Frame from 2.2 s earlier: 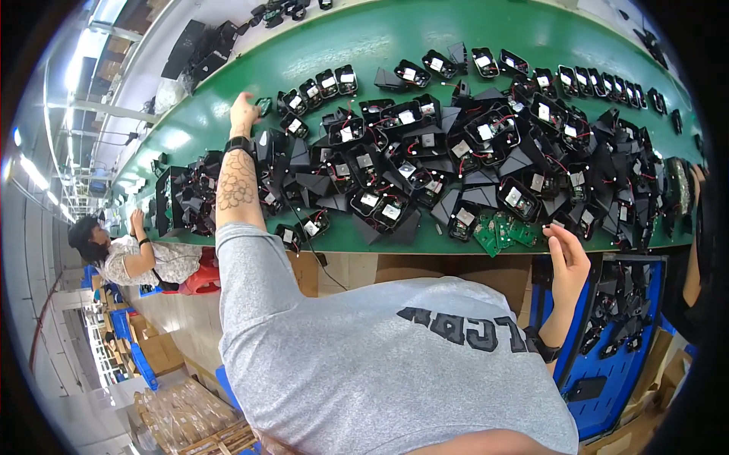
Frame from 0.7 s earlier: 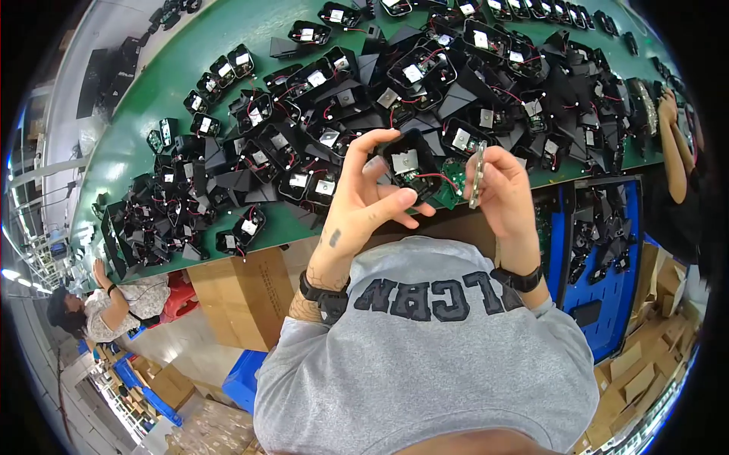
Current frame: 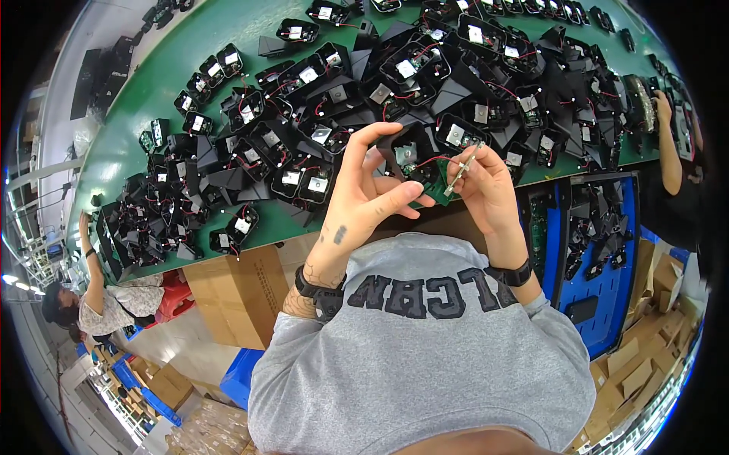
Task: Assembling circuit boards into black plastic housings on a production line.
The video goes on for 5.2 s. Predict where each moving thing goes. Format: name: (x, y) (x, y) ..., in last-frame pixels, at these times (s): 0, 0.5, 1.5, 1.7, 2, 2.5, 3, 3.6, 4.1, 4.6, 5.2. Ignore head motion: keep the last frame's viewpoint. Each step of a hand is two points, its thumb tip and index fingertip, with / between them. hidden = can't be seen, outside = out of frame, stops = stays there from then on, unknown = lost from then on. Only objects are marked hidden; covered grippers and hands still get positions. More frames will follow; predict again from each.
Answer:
black plastic housing with red wire: (409, 155) (416, 159) (406, 153) (409, 155) (416, 152) (417, 158) (421, 163) (427, 168) (416, 167) (417, 171) (421, 171)
green circuit board: (462, 169) (462, 165) (424, 148) (430, 151) (435, 151) (439, 150) (448, 154) (453, 162) (438, 166) (437, 178) (434, 180)
left hand: (422, 187)/(394, 125) (427, 192)/(404, 129) (430, 173)/(407, 126) (431, 174)/(417, 129) (442, 179)/(421, 127) (430, 168)/(417, 128) (430, 176)/(425, 132) (427, 183)/(437, 143) (432, 186)/(419, 132) (419, 198)/(422, 139) (419, 183)/(429, 126)
right hand: (471, 162)/(463, 158) (472, 157)/(466, 151) (442, 175)/(438, 170) (450, 167)/(442, 164) (454, 172)/(454, 165) (446, 172)/(445, 156) (444, 175)/(445, 164) (441, 180)/(443, 175) (443, 194)/(456, 156) (438, 212)/(451, 172) (427, 224)/(437, 179)

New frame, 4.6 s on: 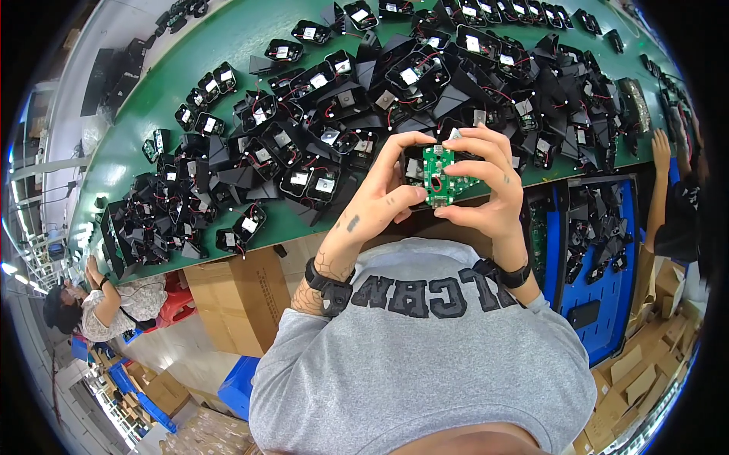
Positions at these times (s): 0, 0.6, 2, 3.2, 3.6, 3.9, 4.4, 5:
black plastic housing with red wire: (419, 171) (423, 171) (438, 185) (443, 183) (442, 181) (355, 163) (143, 154) (152, 140)
green circuit board: (439, 175) (435, 178) (445, 188) (442, 182) (442, 179) (356, 163) (143, 153) (152, 139)
left hand: (422, 194)/(424, 140) (422, 180)/(431, 128) (440, 204)/(435, 128) (441, 194)/(443, 153) (444, 197)/(443, 147) (353, 178)/(343, 130) (139, 160)/(137, 148) (163, 138)/(156, 137)
right hand: (440, 209)/(452, 169) (430, 219)/(438, 175) (456, 194)/(459, 161) (441, 181)/(437, 151) (460, 174)/(447, 148) (477, 191)/(477, 178) (457, 194)/(478, 166) (465, 196)/(471, 174)

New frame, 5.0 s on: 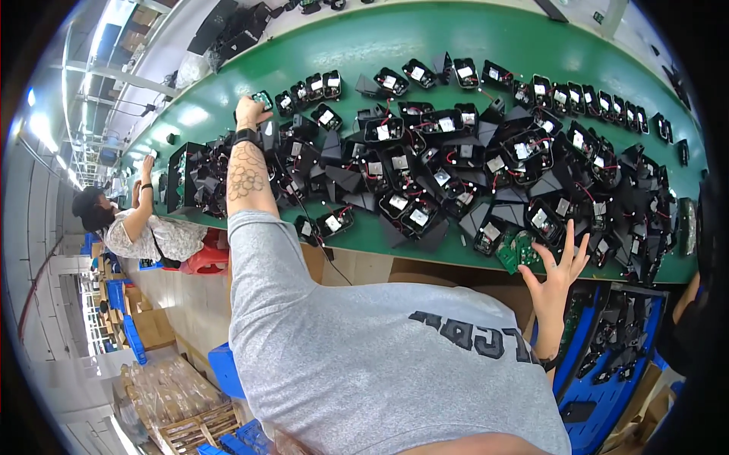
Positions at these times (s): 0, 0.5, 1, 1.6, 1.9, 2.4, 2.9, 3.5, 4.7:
black plastic housing with red wire: (261, 102) hidden hidden (329, 106) stops
green circuit board: (261, 101) hidden hidden (329, 106) stops
black plastic housing with red wire: (286, 102) (284, 100) (263, 101) (495, 232) (484, 210) (502, 231) (499, 239) (496, 224) (501, 233)
green circuit board: (527, 250) (560, 260) (563, 243) (535, 260) (520, 258) (515, 248) (514, 237) (508, 225) (518, 230)
left hand: (271, 105)/(264, 101) (288, 101)/(277, 90) (259, 92)/(257, 85) (473, 220)/(495, 205) (486, 219)/(489, 186) (496, 236)/(518, 213) (515, 242)/(511, 222) (507, 230)/(506, 210) (509, 235)/(510, 217)
right hand: (527, 270)/(539, 252) (552, 268)/(570, 248) (579, 245)/(573, 216) (541, 272)/(538, 226) (523, 270)/(527, 229) (513, 264)/(526, 222) (515, 253)/(524, 228) (523, 244)/(525, 238) (519, 244)/(524, 240)

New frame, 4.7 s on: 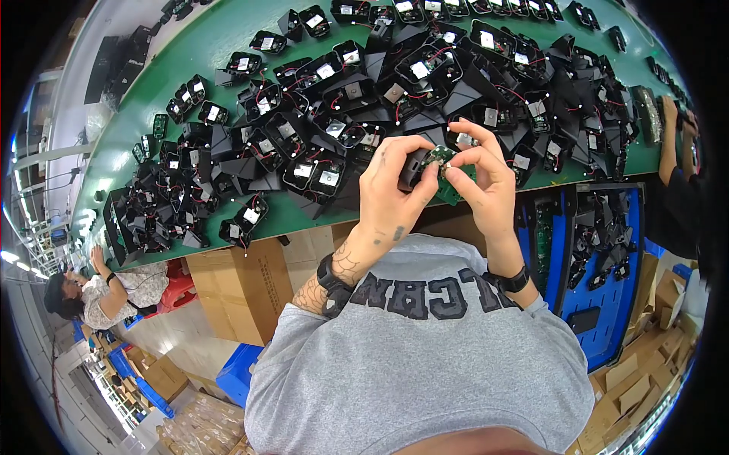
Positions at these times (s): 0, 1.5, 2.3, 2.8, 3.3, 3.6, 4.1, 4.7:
black plastic housing with red wire: (417, 168) (419, 178) (407, 166) (420, 186) (423, 169) (432, 171) (441, 175) (445, 169)
green circuit board: (440, 158) (448, 167) (430, 162) (444, 182) (440, 176) (438, 170) (442, 173) (445, 169)
left hand: (431, 167)/(424, 147) (437, 180)/(438, 159) (426, 170)/(410, 141) (433, 188)/(437, 154) (426, 166)/(429, 131) (425, 181)/(435, 132) (441, 197)/(440, 134) (440, 190)/(450, 144)
right hand: (447, 173)/(451, 167) (452, 181)/(455, 169) (451, 183)/(455, 163) (457, 215)/(454, 177) (440, 205)/(446, 167) (442, 200)/(442, 169) (450, 204)/(454, 179) (445, 175)/(440, 134)

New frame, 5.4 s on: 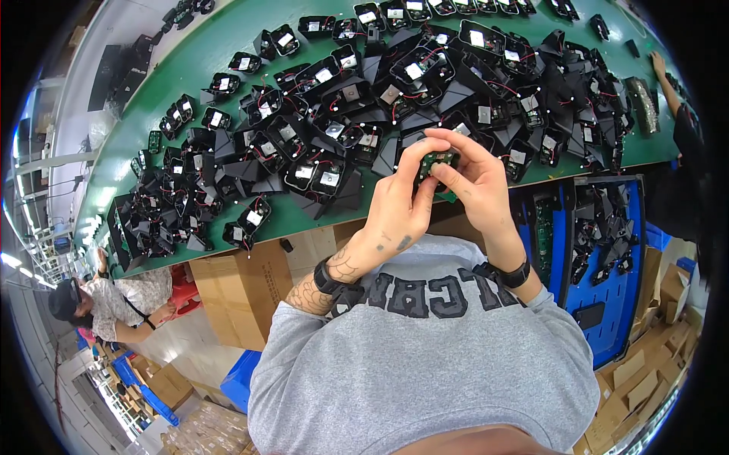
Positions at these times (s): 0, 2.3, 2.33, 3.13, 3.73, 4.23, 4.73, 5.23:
black plastic housing with red wire: (437, 166) (191, 95) stops
green circuit board: (437, 165) (190, 93) stops
black plastic housing with red wire: (170, 126) (163, 136) (155, 143) (115, 54) (430, 249) (420, 237) (402, 210) (405, 213)
green circuit board: hidden (449, 180) (449, 180) (502, 152) (451, 193) (464, 201) (437, 200) (451, 191)
left hand: (430, 178)/(438, 142) (156, 142)/(155, 138) (154, 143)/(154, 138) (111, 71)/(118, 30) (443, 247)/(419, 193) (437, 244)/(405, 186) (423, 231)/(398, 166) (416, 227)/(403, 165)
right hand: (433, 169)/(431, 129) (461, 181)/(463, 175) (462, 180)/(464, 174) (527, 158)/(520, 158) (480, 189)/(475, 196) (471, 183)/(457, 188) (450, 171)/(438, 174) (451, 163)/(436, 170)

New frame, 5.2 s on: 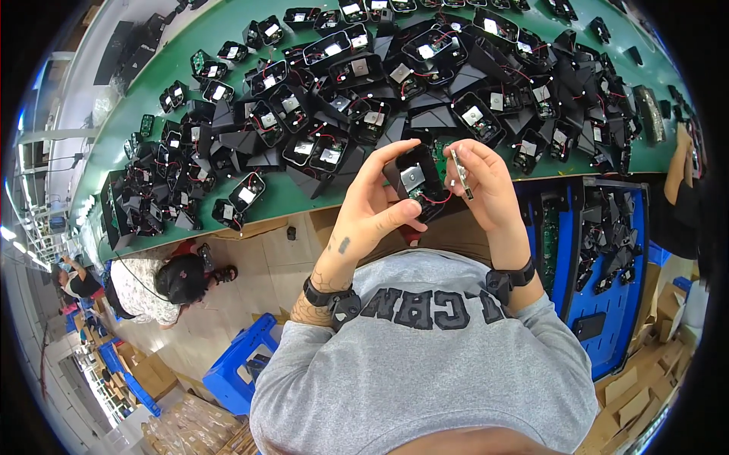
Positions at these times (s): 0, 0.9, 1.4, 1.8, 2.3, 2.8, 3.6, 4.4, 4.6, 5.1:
black plastic housing with red wire: (416, 180) (419, 176) (412, 170) (420, 174) (426, 178) (420, 169) (428, 185) (419, 183) (431, 180) (433, 179)
green circuit board: (461, 174) (440, 188) (436, 165) (438, 161) hidden hidden hidden (437, 187) (434, 185) (432, 179)
left hand: (424, 206)/(412, 141) (439, 201)/(425, 145) (440, 189)/(415, 134) (424, 183)/(419, 146) (413, 195)/(444, 162) (420, 190)/(435, 151) (432, 198)/(441, 161) (427, 191)/(426, 152) (415, 184)/(422, 142) (436, 199)/(434, 144)
right hand: (463, 145)/(446, 152) (439, 164)/(438, 149) (439, 179)/(443, 169) (434, 187)/(431, 186) (438, 187)/(432, 194) (438, 183)/(436, 184) (437, 197)/(450, 189) (428, 223)/(435, 178) (425, 214)/(426, 183) (440, 209)/(443, 143)

